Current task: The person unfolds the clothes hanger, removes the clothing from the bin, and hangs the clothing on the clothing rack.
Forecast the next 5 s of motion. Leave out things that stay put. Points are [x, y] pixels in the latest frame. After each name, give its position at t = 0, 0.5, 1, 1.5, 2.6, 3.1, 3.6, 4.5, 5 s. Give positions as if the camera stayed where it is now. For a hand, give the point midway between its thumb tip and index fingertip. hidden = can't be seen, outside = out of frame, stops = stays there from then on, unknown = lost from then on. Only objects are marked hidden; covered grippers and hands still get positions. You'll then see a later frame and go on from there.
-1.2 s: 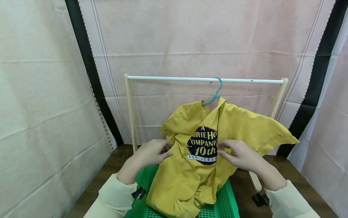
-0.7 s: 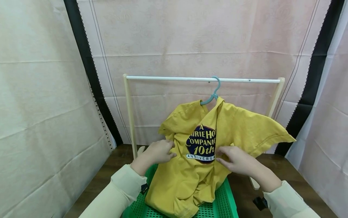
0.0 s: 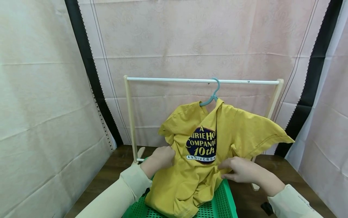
yellow printed T-shirt: [204, 152] [204, 152] [204, 152] [203, 146] [202, 148] [202, 148] [202, 145] stops
left hand: [170, 162] [167, 159] [166, 157] [160, 144] [164, 161] [163, 157] [160, 154] [171, 150] [169, 163]
right hand: [218, 174] [221, 174] [224, 172] [236, 157] [214, 170] [216, 168] [222, 162] [215, 164] [212, 166]

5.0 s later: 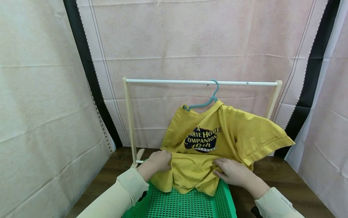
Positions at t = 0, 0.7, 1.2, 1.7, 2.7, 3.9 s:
yellow printed T-shirt: [204, 146] [204, 146] [204, 146] [205, 147] [205, 147] [209, 135]
left hand: [169, 165] [167, 162] [164, 155] [172, 160] [166, 164] [166, 137]
right hand: [212, 168] [211, 170] [217, 165] [213, 165] [216, 167] [221, 140]

